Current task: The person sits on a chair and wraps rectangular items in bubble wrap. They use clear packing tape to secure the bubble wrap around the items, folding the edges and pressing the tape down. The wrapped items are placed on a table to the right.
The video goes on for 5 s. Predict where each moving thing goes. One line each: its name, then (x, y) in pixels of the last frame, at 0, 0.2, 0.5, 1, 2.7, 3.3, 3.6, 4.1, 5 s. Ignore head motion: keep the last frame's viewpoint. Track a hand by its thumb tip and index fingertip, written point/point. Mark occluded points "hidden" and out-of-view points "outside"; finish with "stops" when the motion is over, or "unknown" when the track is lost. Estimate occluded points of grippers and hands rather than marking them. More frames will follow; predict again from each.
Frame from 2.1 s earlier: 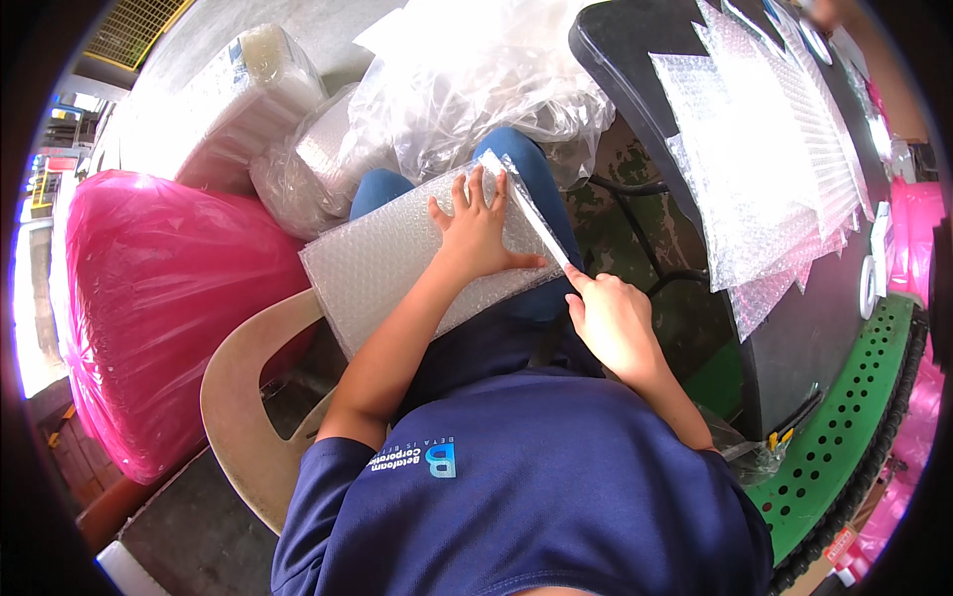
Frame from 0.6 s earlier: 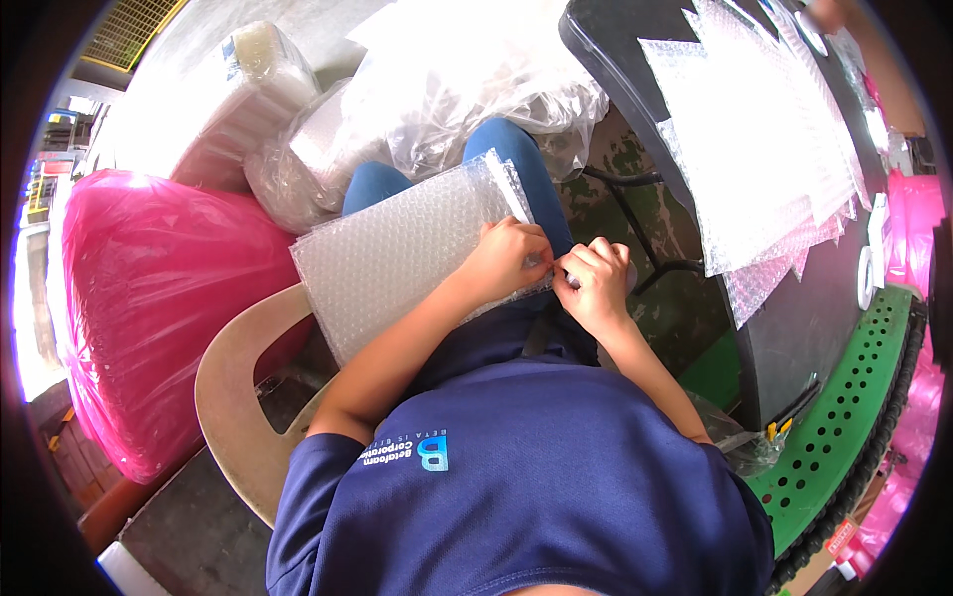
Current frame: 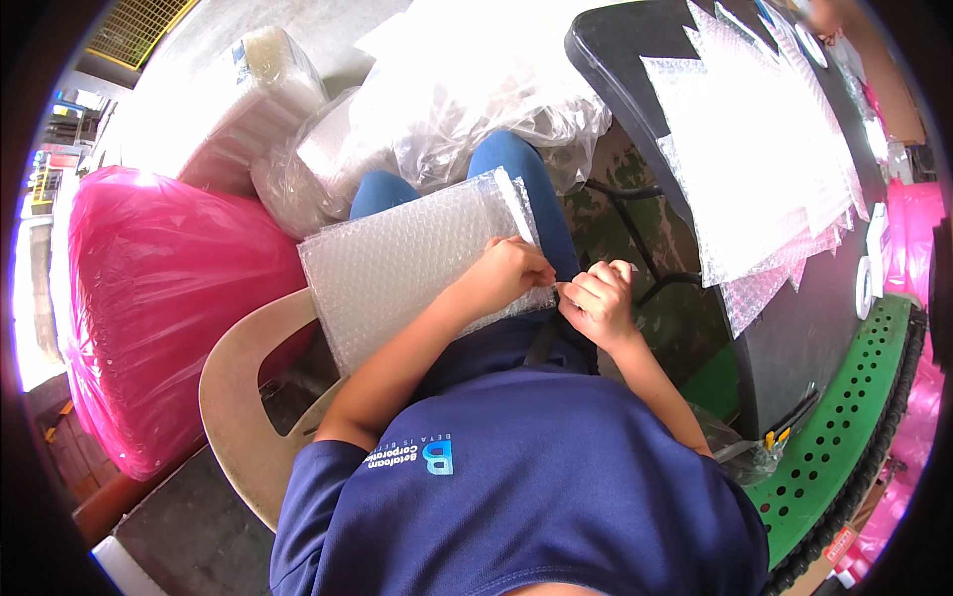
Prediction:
white tape roll: (610, 282) (615, 281) (638, 299) (574, 316) (534, 320) (562, 319) (577, 334) (569, 323) (569, 321)
bubble wrap pouch: (421, 265) (425, 266) (422, 267) (417, 267) (775, 149) stops
left hand: (539, 280)/(546, 278) (536, 296)/(550, 288) (534, 316)/(554, 293) (471, 298)/(466, 273) (506, 324)/(498, 313) (485, 310)/(487, 281) (475, 272)/(463, 224) (487, 161)/(477, 118) (488, 169)/(465, 130)
right hand: (565, 291)/(568, 292) (569, 294)/(569, 294) (607, 291)/(609, 287) (547, 311)/(535, 276) (503, 351)/(534, 279) (565, 332)/(553, 294) (566, 344)/(558, 321) (553, 328)/(555, 291) (552, 327)/(557, 299)

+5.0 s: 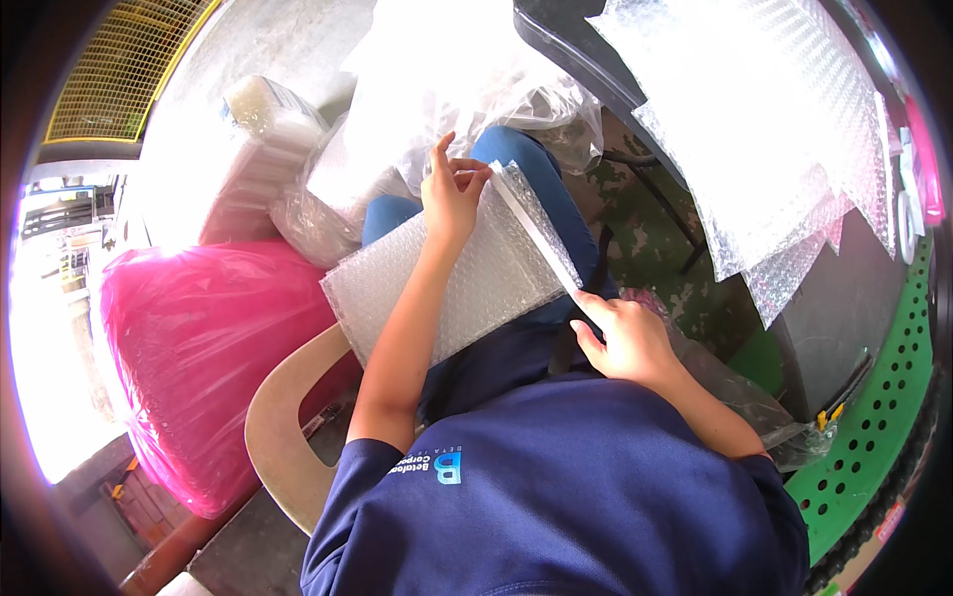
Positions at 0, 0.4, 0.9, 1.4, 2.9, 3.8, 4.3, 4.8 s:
white tape roll: (596, 316) (597, 315) (597, 314) (597, 314) (621, 296) (630, 260) (634, 297) (598, 289)
bubble wrap pouch: (450, 265) (450, 265) (450, 265) (450, 265) (447, 279) (440, 279) (439, 274) (428, 273)
left hand: (485, 171)/(453, 136) (487, 172)/(455, 138) (487, 172)/(457, 138) (488, 173)/(458, 137) (566, 286)/(567, 276) (557, 280)/(559, 275) (544, 321)/(556, 284) (426, 282)/(418, 261)
right hand: (578, 326)/(580, 295) (579, 328)/(583, 294) (579, 329)/(582, 294) (578, 328)/(582, 293) (612, 269)/(604, 265) (577, 289)/(583, 289) (604, 291)/(607, 293) (578, 293)/(555, 274)

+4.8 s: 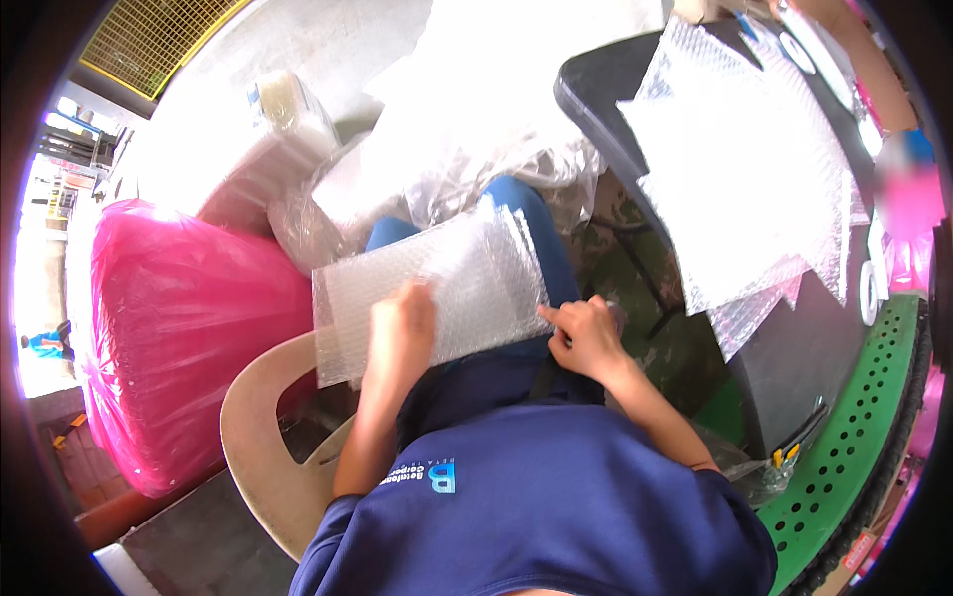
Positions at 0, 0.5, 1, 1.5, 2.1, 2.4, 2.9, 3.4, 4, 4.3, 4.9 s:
white tape roll: (578, 331) (563, 323) (576, 322) (583, 326) (587, 349) (585, 350) (580, 344) stops
bubble wrap pouch: (424, 295) (737, 125) (758, 146) stops
left hand: (429, 298)/(423, 279) (808, 239)/(825, 202) (568, 342)/(565, 328) (568, 347)/(569, 341) (537, 308)/(531, 308) (516, 270)/(507, 253) (497, 200)/(482, 175) (495, 203)/(478, 179) stops
right hand: (559, 333)/(541, 313) (557, 324)/(544, 308) (588, 281)/(577, 276) (582, 346)/(584, 289) (575, 353)/(568, 322) (575, 355)/(569, 320) (570, 354)/(564, 320) stops

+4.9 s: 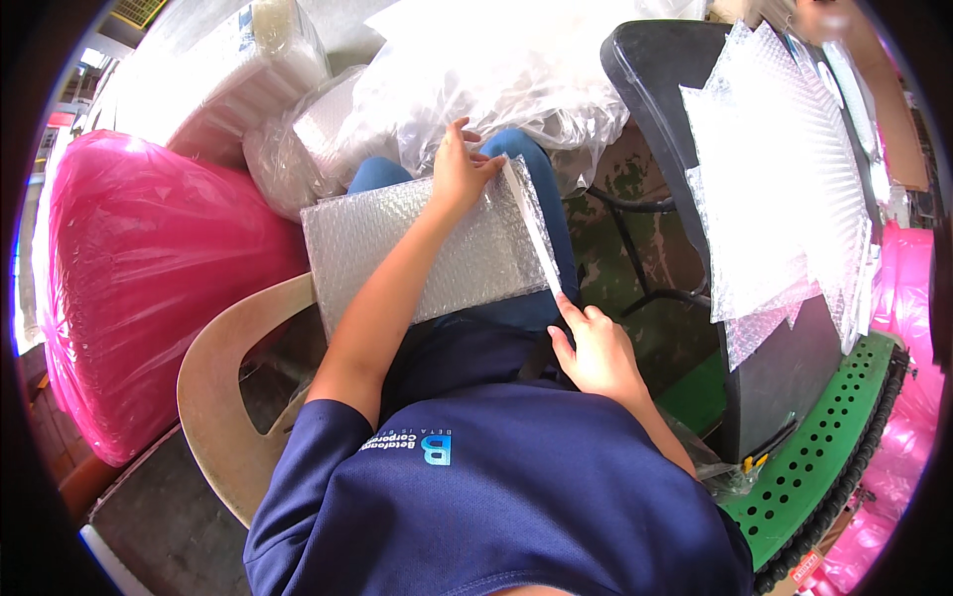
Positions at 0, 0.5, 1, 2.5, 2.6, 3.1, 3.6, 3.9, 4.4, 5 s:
white tape roll: (572, 316) (581, 311) (599, 291) (645, 291) (648, 298) (577, 351) (576, 351) (571, 344) (580, 283) (553, 266)
bubble wrap pouch: (427, 246) (426, 250) (424, 249) (417, 248) (421, 248) (421, 252) (807, 63) (783, 135) stops
left hand: (499, 152)/(477, 129) (537, 290)/(546, 275) (540, 285)/(544, 277) (517, 291)/(534, 283) (514, 311)/(541, 294) (492, 286)/(505, 245) (802, 136)/(882, 121) (778, 290)/(830, 248) (581, 322)/(567, 304) (529, 252)/(538, 264)
right hand: (555, 332)/(562, 297) (582, 306)/(576, 286) (557, 291)/(565, 281) (600, 299)/(606, 303) (605, 304)/(600, 290) (552, 316)/(544, 260) (546, 312)/(532, 263) (539, 309)/(529, 266) (589, 226)/(578, 207) (579, 260)/(587, 196)

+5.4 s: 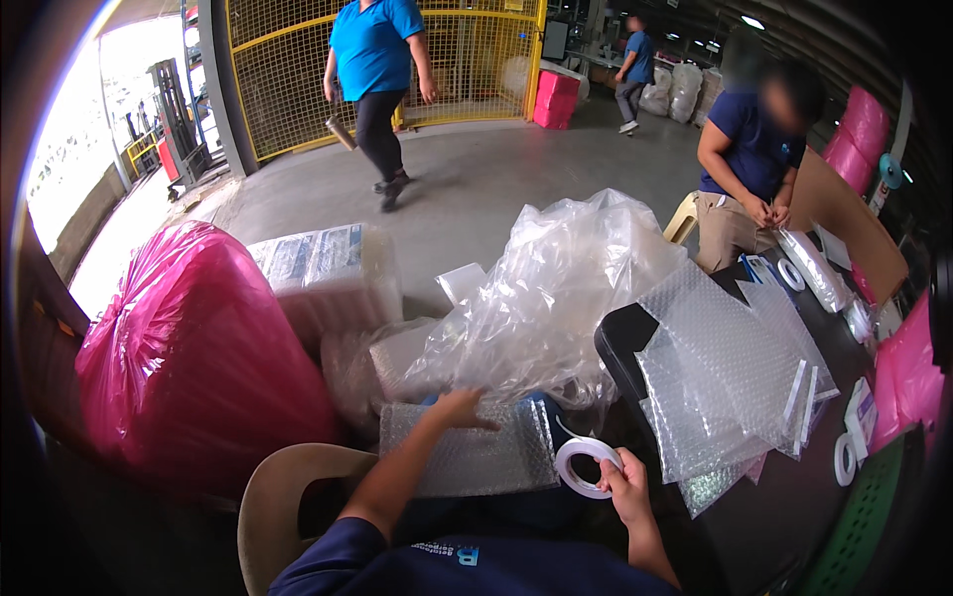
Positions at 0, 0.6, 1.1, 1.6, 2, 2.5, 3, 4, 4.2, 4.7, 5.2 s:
white tape roll: (588, 466) (579, 484) (573, 503) (575, 502) (576, 502) (575, 502) (573, 498) (593, 494) (604, 492) (606, 507) (575, 539)
bubble wrap pouch: (468, 448) (473, 469) (473, 469) (473, 469) (473, 469) (473, 469) (473, 469) (469, 471) (469, 471) (468, 465) (461, 466)
left hand: (503, 432)/(487, 399) (540, 446)/(539, 450) (525, 410)/(527, 396) (524, 411)/(521, 394) (523, 413)/(521, 396) (524, 415)/(520, 395) (517, 408)/(510, 389) (558, 493)/(561, 488) (557, 491)/(559, 486) (549, 492)/(555, 483) (496, 494)/(499, 470)
right hand: (604, 460)/(598, 466) (581, 488)/(584, 488) (568, 503)/(567, 482) (569, 506)/(567, 488) (564, 508)/(569, 488) (561, 509)/(569, 488) (560, 507)/(568, 487) (575, 494)/(574, 490) (572, 490)/(574, 487) (591, 503)/(595, 504) (567, 514)/(553, 495)

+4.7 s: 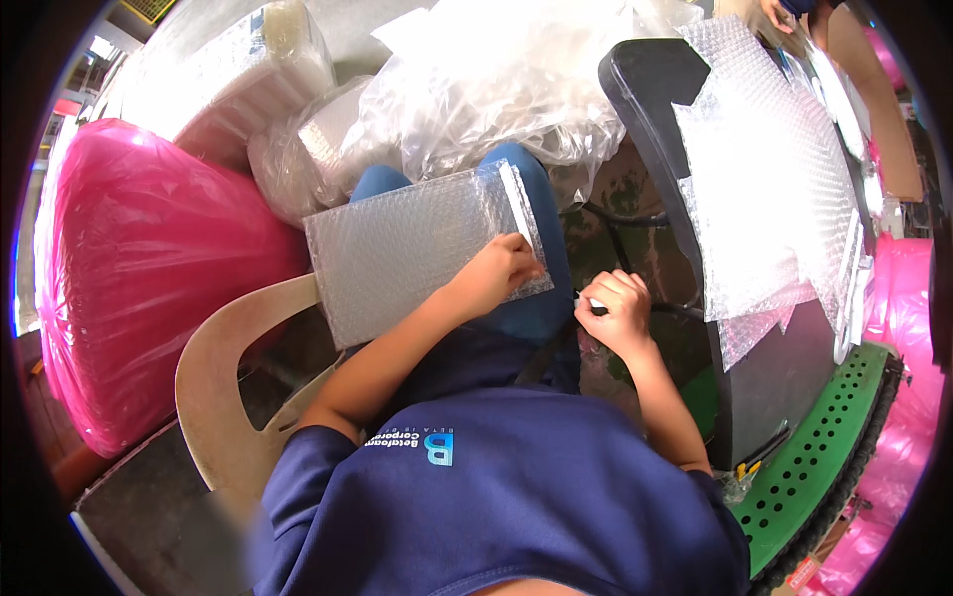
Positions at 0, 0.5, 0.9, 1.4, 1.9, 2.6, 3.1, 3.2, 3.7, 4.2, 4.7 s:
white tape roll: (605, 307) (569, 348) (567, 349) (551, 346) (554, 346) (543, 320) (535, 336) (537, 326) (556, 343) (554, 334) (554, 328)
bubble wrap pouch: (427, 253) (419, 255) (773, 86) (765, 144) (761, 128) (775, 148) stops
left hand: (533, 282)/(540, 269) (468, 287)/(468, 254) (744, 146)/(802, 109) (842, 267)/(861, 227) (821, 301)/(833, 225) (513, 271)/(537, 308) (504, 320)/(505, 303) (493, 306)/(495, 285) (492, 169)/(499, 109) (500, 165)/(498, 115) (498, 161)/(498, 114)
right hand: (586, 299)/(591, 302) (557, 314)/(539, 286) (542, 311)/(528, 282) (526, 306)/(517, 275) (523, 300)/(508, 275) (533, 304)/(542, 282) (510, 356)/(518, 285) (533, 348)/(536, 286) (536, 347)/(543, 315) (537, 335)/(546, 298) (535, 335)/(547, 298)

